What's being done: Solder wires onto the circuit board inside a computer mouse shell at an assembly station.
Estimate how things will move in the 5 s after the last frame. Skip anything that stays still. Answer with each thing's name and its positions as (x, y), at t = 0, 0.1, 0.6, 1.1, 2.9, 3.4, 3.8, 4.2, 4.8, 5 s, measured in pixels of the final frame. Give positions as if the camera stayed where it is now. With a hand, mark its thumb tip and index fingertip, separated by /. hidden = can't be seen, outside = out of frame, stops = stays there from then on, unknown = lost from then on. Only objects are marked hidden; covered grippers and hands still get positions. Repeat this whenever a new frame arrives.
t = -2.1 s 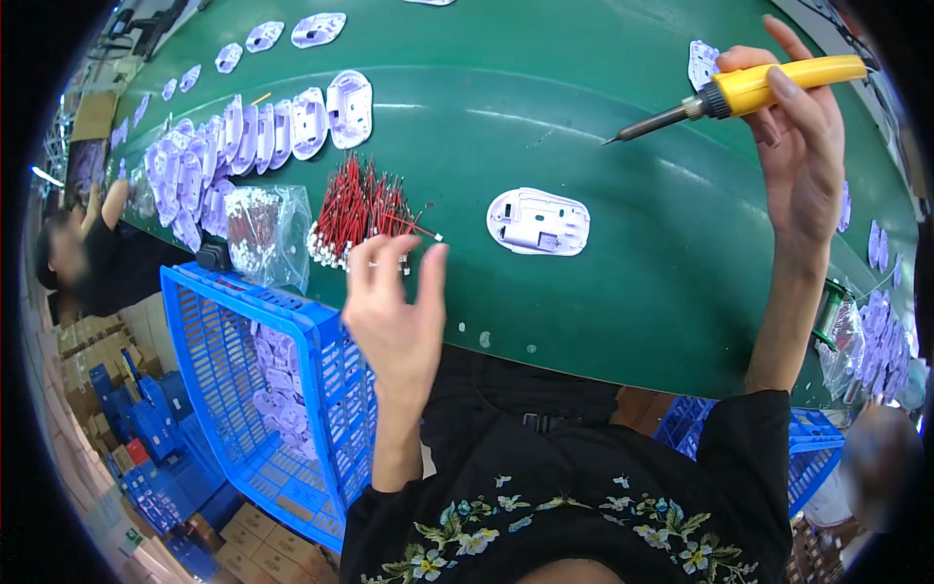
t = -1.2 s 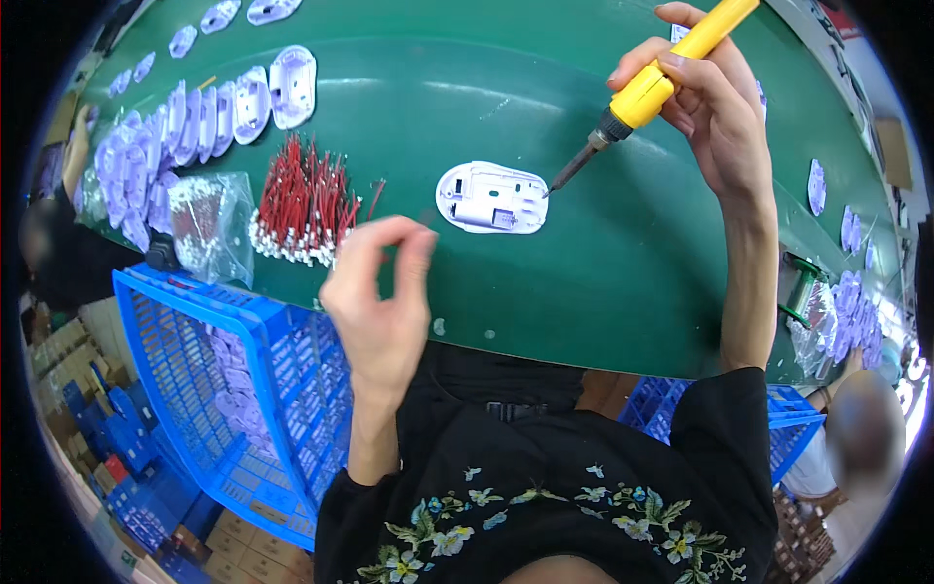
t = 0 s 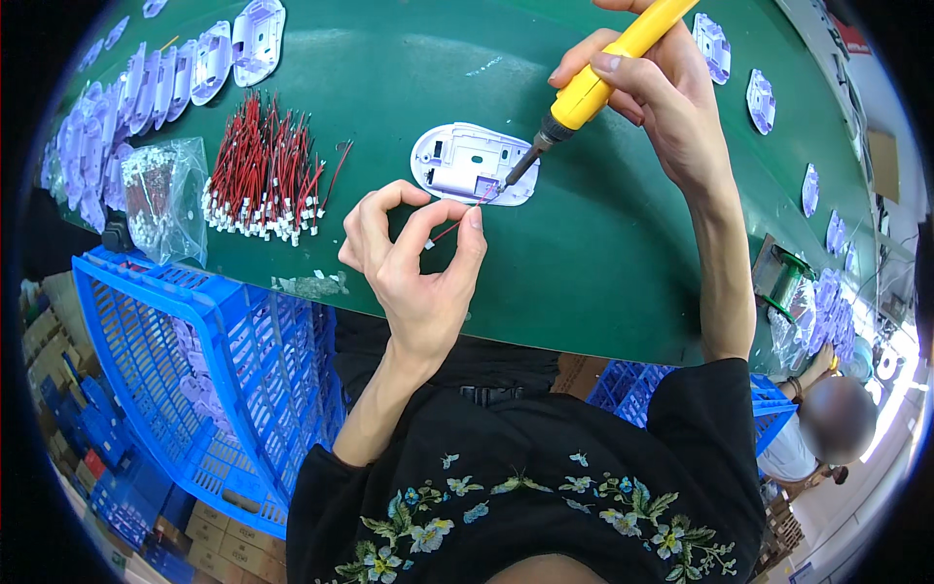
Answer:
yellow soldering iron: (587, 93) (589, 93) (591, 97) (629, 66) (537, 64) (536, 64) (535, 65) (620, 27) (531, 70) (532, 71)
red and black wire with white plug: (454, 225) (455, 224) (456, 223) (458, 223) hidden hidden hidden (412, 215) stops
right hand: (587, 62)/(595, 6) (590, 62)/(597, 5) (592, 66)/(600, 4) (648, 30)/outside (553, 26)/outside (548, 25)/outside (553, 27)/outside outside (533, 33)/outside (536, 31)/outside

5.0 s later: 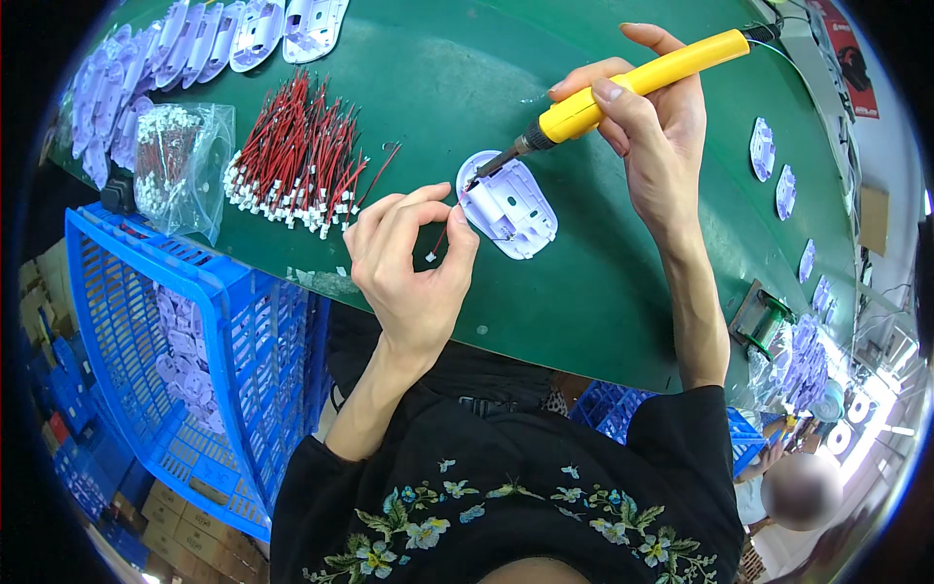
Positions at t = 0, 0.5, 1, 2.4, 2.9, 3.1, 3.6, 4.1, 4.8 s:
yellow soldering iron: (587, 112) (612, 104) (684, 85) (707, 99) (725, 109) (740, 116) (760, 134) (751, 148) (660, 127)
lavender mouse shell: hidden hidden outside outside outside outside (494, 154) (500, 181) (500, 181)
red and black wire with white plug: (378, 175) (378, 175) (378, 175) (378, 175) (378, 175) (378, 175) (382, 172) (385, 168) (481, 241)
left hand: (450, 215)/(443, 213) (454, 216)/(445, 213) (448, 259)/(437, 255) outside outside outside (486, 157)/(459, 194) (455, 216)/(455, 179) (491, 239)/(488, 229)
right hand: (601, 78)/(618, 28) (617, 78)/(629, 24) (657, 77)/(704, 31) (690, 91)/(710, 73) (716, 105)/(731, 82) (731, 110)/(748, 89) (779, 131)/(772, 84) (783, 139)/(769, 97) (681, 101)/(684, 79)

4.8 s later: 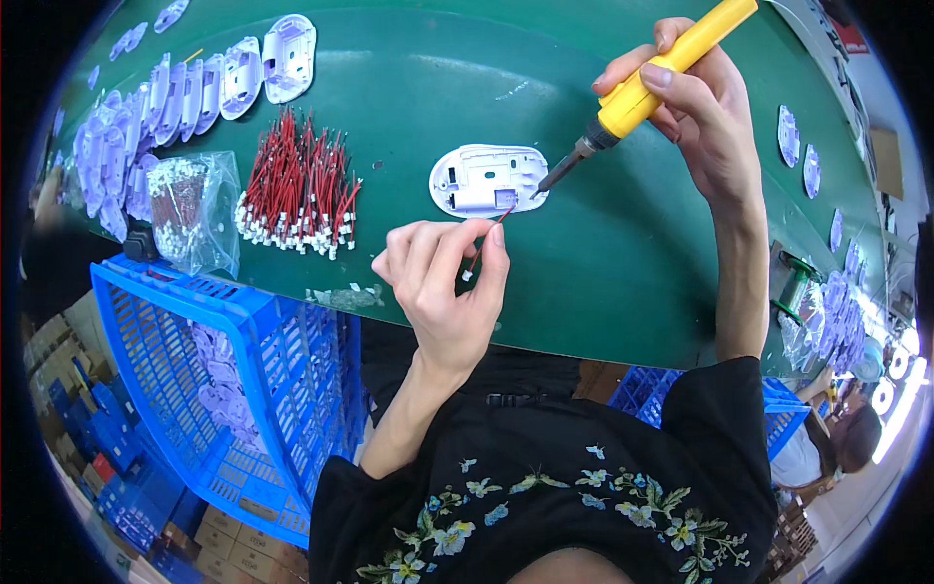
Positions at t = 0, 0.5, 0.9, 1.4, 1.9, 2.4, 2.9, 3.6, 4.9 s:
yellow soldering iron: (636, 99) (616, 108) (620, 98) (612, 103) (602, 110) (604, 119) (601, 121) (599, 125) hidden
right hand: (651, 67)/(652, 44) (633, 70)/(631, 53) (631, 68)/(634, 51) (607, 69)/(627, 47) (601, 73)/(622, 46) (600, 84)/(631, 48) (596, 89)/(625, 50) (597, 85)/(623, 50) unknown

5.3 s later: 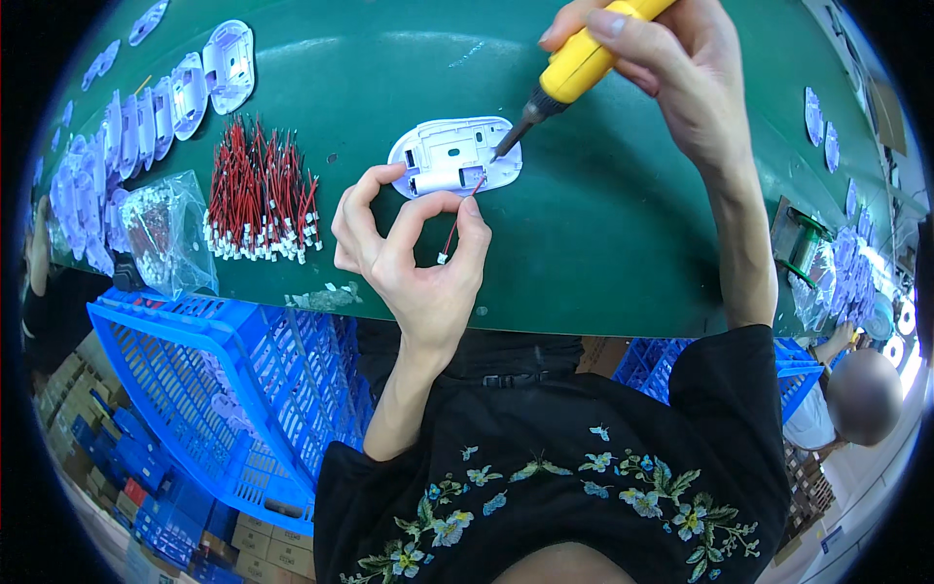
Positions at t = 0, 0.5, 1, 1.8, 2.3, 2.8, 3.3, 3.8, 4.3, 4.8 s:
yellow soldering iron: (581, 64) (605, 28) (615, 26) (570, 80) (565, 81) (593, 47) (582, 17) (587, 35) (530, 61) (524, 68)
lavender mouse shell: (455, 158) (455, 158) (455, 158) (455, 158) (455, 158) (455, 158) (455, 158) (461, 174) stops
red and black wire with white plug: (457, 222) (446, 221) (465, 225) (466, 229) (464, 228) (463, 227) (462, 227) (428, 200) (421, 198) (419, 195)
right hand: (580, 13)/outside outside outside (566, 32)/outside (555, 25)/outside outside outside outside (538, 25)/outside (535, 29)/outside

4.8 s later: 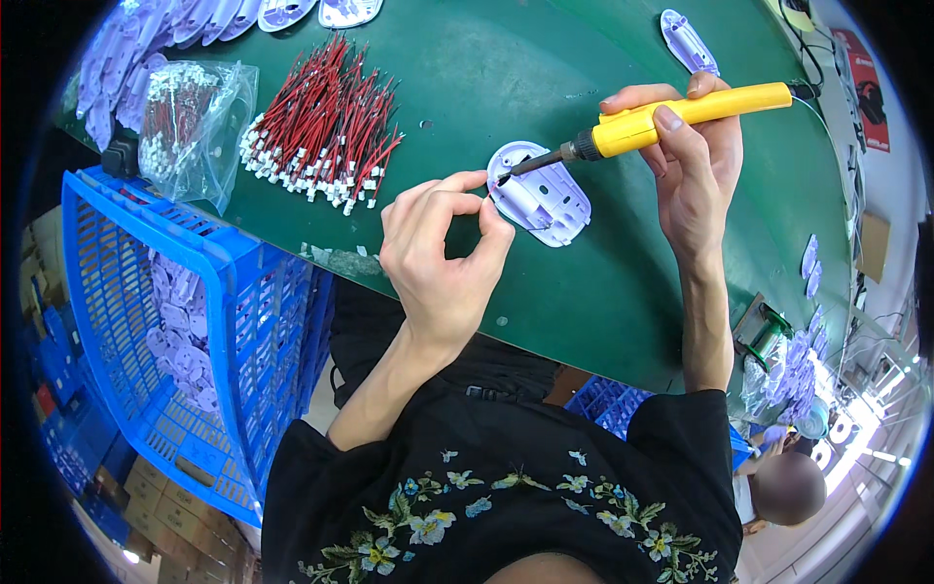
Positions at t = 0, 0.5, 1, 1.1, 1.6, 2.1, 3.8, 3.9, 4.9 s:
yellow soldering iron: (636, 130) (637, 140) (636, 142) (637, 142) (713, 127) (741, 135) (905, 250) (902, 238) (735, 158)
lavender mouse shell: (539, 193) (539, 193) (539, 193) (539, 193) (539, 193) (542, 194) (695, 6) (695, 6) hidden
lavender mouse shell: hidden hidden hidden hidden hidden hidden (699, 92) (695, 109) (546, 200)
left hand: (484, 207)/(476, 206) (483, 207)/(475, 207) (487, 209)/(476, 206) (484, 206)/(476, 206) (478, 206)/(474, 206) (483, 201)/(472, 202) (687, 83)/(692, 70) (675, 93)/(682, 80) (342, 139)/(333, 142)
right hand: (663, 108)/(679, 87) (668, 120)/(693, 94) (669, 124)/(692, 99) (667, 123)/(690, 97) (751, 125)/(763, 90) (774, 128)/(793, 103) unknown

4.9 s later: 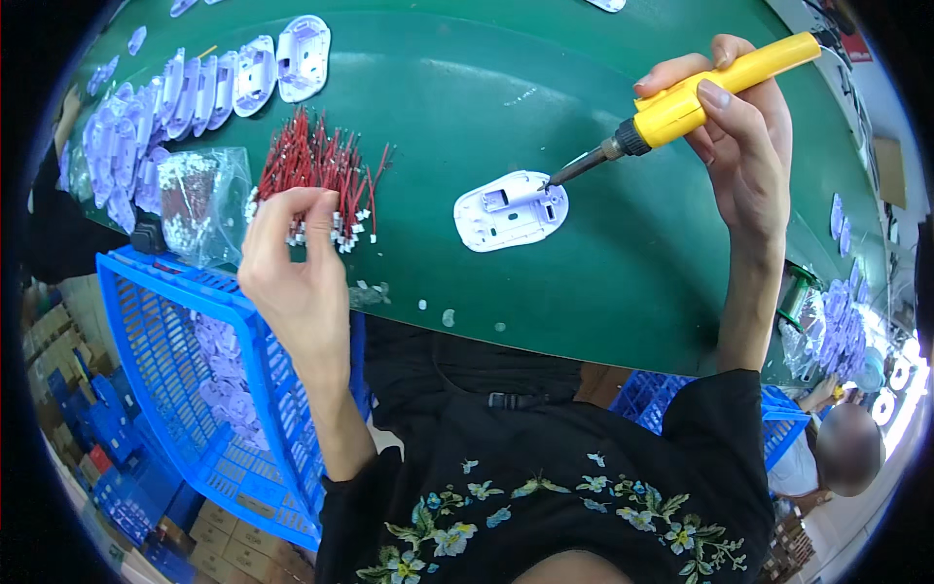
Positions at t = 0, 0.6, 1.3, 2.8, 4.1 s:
yellow soldering iron: (679, 111) (664, 113) (643, 120) (756, 89) (665, 117)
red and black wire with white plug: (324, 197) (501, 224) (520, 206) hidden (549, 199)
left hand: (320, 198)/(314, 201) (508, 224)/(506, 213) (519, 208)/(515, 195) (523, 243)/(568, 192) (551, 196)/(549, 188)
right hand: (710, 84)/(705, 57) (691, 88)/(684, 65) (652, 96)/(665, 66) (777, 74)/(776, 57) (675, 89)/(690, 59)

